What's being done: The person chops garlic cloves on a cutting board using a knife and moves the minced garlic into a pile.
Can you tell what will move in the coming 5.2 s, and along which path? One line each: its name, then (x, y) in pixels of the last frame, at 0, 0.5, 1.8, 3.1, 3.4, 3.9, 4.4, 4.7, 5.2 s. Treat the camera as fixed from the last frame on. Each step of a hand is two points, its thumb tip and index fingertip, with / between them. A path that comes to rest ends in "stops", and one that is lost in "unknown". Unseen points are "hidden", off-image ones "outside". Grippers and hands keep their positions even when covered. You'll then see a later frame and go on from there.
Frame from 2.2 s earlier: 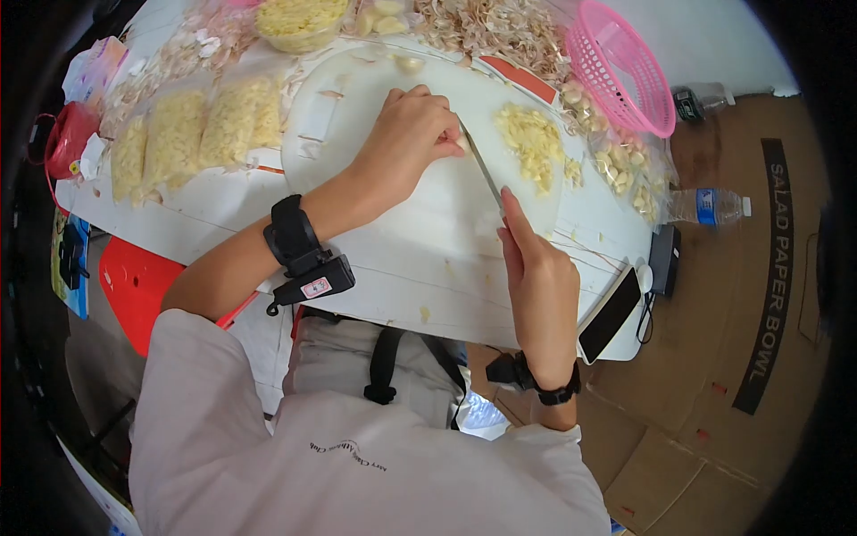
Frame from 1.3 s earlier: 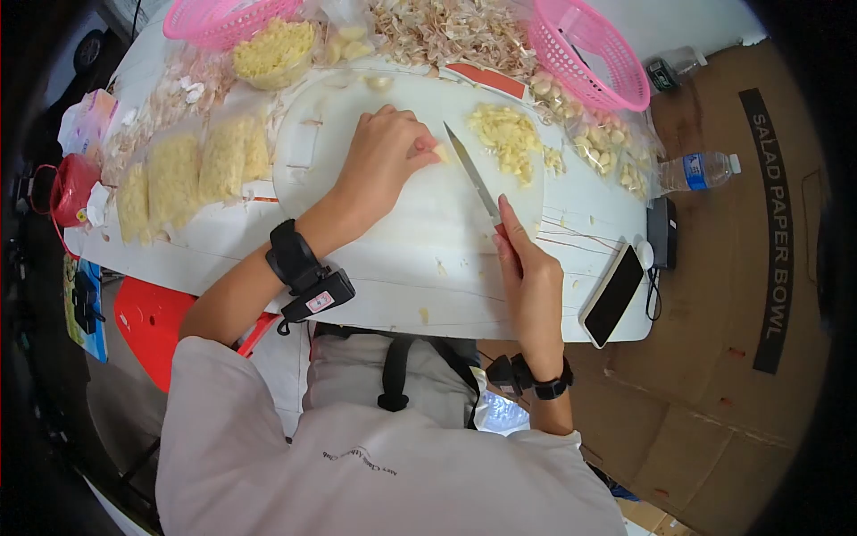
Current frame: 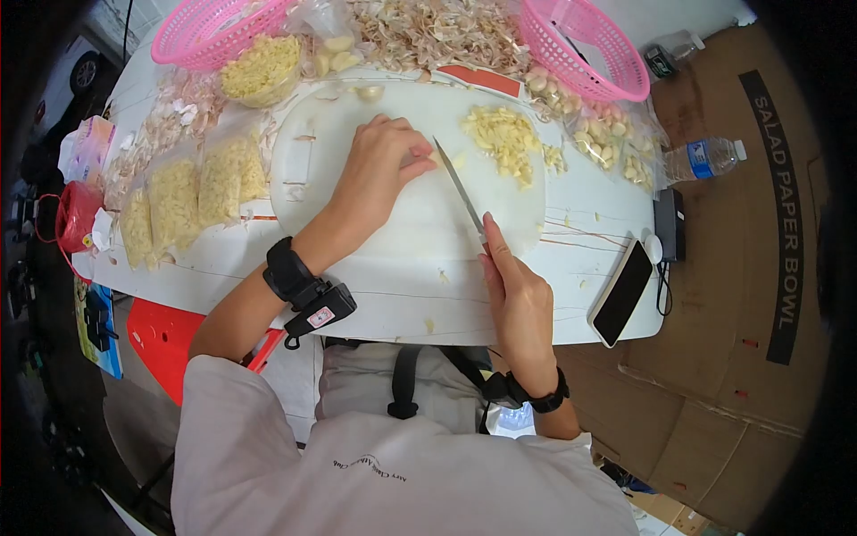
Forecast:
red-handled knife: (475, 218) (463, 198) (515, 215) (479, 224) (480, 227) (478, 222) (469, 206) (455, 180) (483, 201)
peeled garlic clove: (435, 157) (438, 158) (452, 182) (442, 163) stops
left hand: (429, 163)/(423, 155) (427, 164)/(423, 158) (447, 178)/(456, 166) (431, 170)/(435, 153) (431, 166)/(432, 151) (436, 168)/(429, 155) stops
right hand: (481, 260)/(490, 211) (477, 239)/(474, 195) (518, 254)/(530, 217) (483, 265)/(494, 220) (485, 275)/(495, 228) (484, 273)/(493, 224) (486, 265)/(485, 210) (480, 241)/(471, 183) (490, 241)/(496, 197)

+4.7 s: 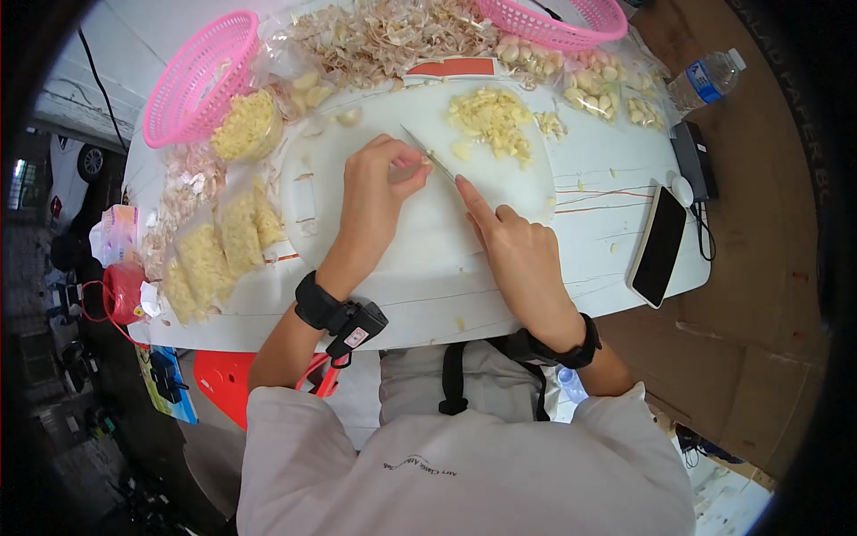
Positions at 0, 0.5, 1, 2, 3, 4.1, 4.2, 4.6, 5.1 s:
red-handled knife: (449, 177) (478, 191) (474, 202) (444, 184) (471, 194) (468, 198) (467, 198) (457, 183) (483, 196)
right hand: (490, 230)/(464, 176) (496, 228)/(489, 184) (494, 245)/(485, 195) (484, 244)/(458, 188) (489, 237)/(480, 191) unknown

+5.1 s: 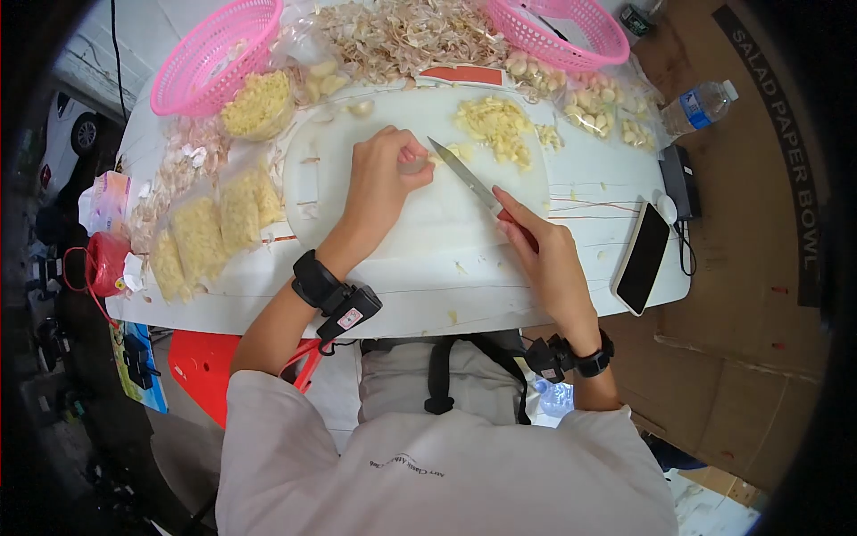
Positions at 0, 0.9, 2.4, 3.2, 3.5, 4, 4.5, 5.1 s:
red-handled knife: (485, 194) (463, 191) (466, 194) (480, 198) (474, 198) (469, 195) (460, 189) (473, 200)
right hand: (504, 227)/(498, 191) (476, 230)/(472, 187) (476, 230)/(474, 188) (497, 232)/(493, 194) (490, 233)/(488, 191) (486, 231)/(483, 189) (476, 227)/(471, 187) (490, 235)/(487, 195)

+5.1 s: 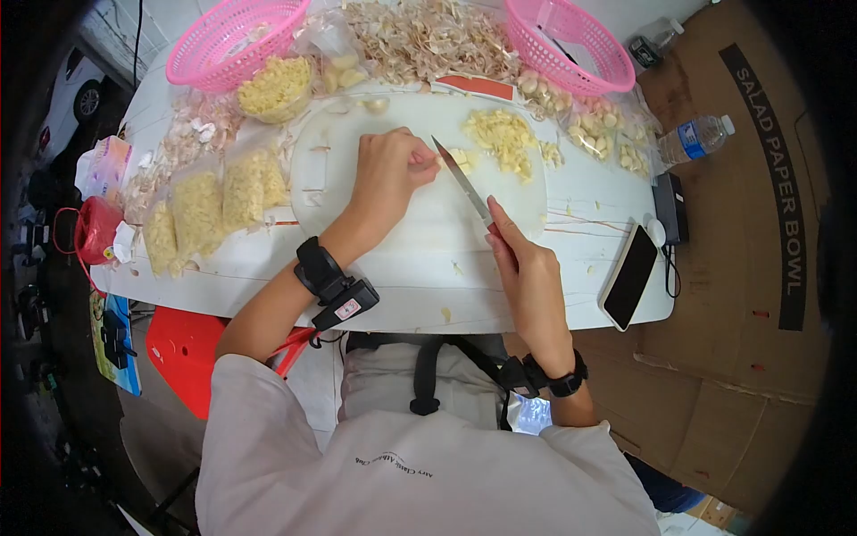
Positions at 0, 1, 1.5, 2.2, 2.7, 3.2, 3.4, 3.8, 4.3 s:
red-handled knife: (478, 204) (467, 197) (473, 203) (474, 202) (473, 203) (474, 204) (474, 203) (471, 204) (459, 194)
right hand: (491, 238)/(492, 200) (479, 239)/(478, 197) (485, 235)/(485, 199) (486, 236)/(487, 196) (485, 237)/(487, 197) (485, 238)/(489, 196) (486, 237)/(489, 196) (483, 237)/(485, 202) (472, 229)/(472, 195)

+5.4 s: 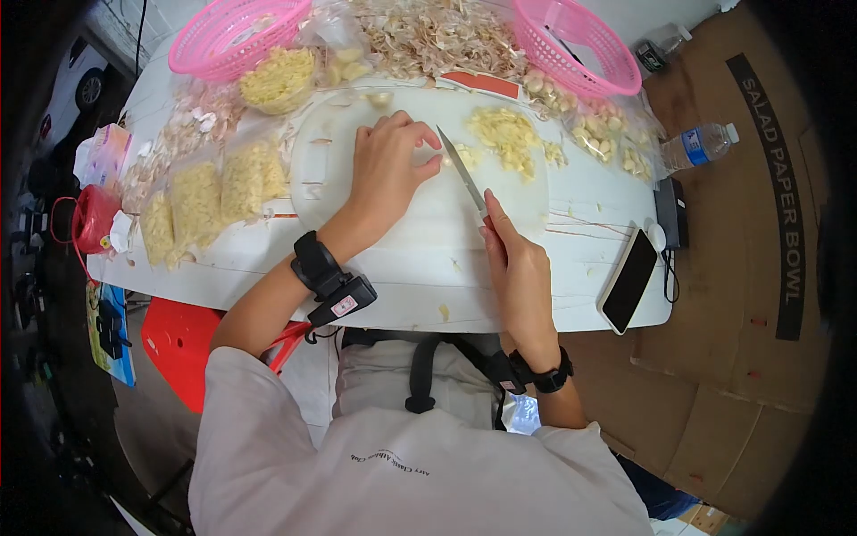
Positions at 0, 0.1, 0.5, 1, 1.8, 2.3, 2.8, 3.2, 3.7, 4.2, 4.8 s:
red-handled knife: (477, 196) (476, 198) (471, 199) (478, 198) (470, 199) (474, 201) (470, 205) (479, 203) (496, 196) (489, 191) (483, 191)
left hand: (434, 159)/(431, 150) (437, 163)/(430, 155) (433, 165)/(429, 158) (435, 165)/(429, 159) (431, 166)/(428, 159) (432, 164)/(430, 161) (414, 141)/(422, 123) (397, 129)/(410, 104) (394, 118)/(405, 99) (444, 166)/(454, 155) (432, 149)/(458, 137)
right hand: (485, 232)/(490, 192) (485, 232)/(490, 193) (480, 236)/(485, 194) (487, 232)/(490, 192) (482, 236)/(485, 195) (486, 237)/(486, 203) (487, 241)/(487, 206) (492, 234)/(495, 200) (505, 230)/(511, 194) (500, 224)/(503, 189) (493, 227)/(495, 193)

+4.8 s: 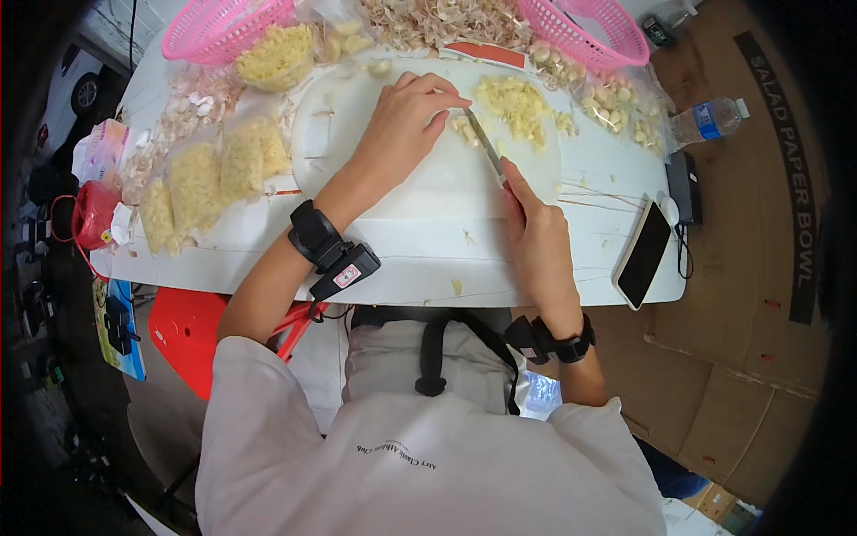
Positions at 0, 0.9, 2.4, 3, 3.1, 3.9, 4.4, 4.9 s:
red-handled knife: (493, 159) (488, 156) (494, 155) (486, 157) (496, 157) (538, 208) (538, 171) (514, 163)
left hand: (439, 117)/(465, 104) (412, 133)/(470, 99) (423, 123)/(470, 92) (401, 136)/(465, 100) (407, 133)/(478, 94) (425, 114)/(495, 80) (429, 107)/(504, 90) (435, 129)/(507, 115)
right hand: (505, 197)/(506, 161) (501, 191)/(501, 155) (506, 189)/(508, 149) (500, 194)/(499, 156) (508, 194)/(511, 154) (549, 246)/(556, 207) (549, 210)/(554, 174) (526, 199)/(530, 161)

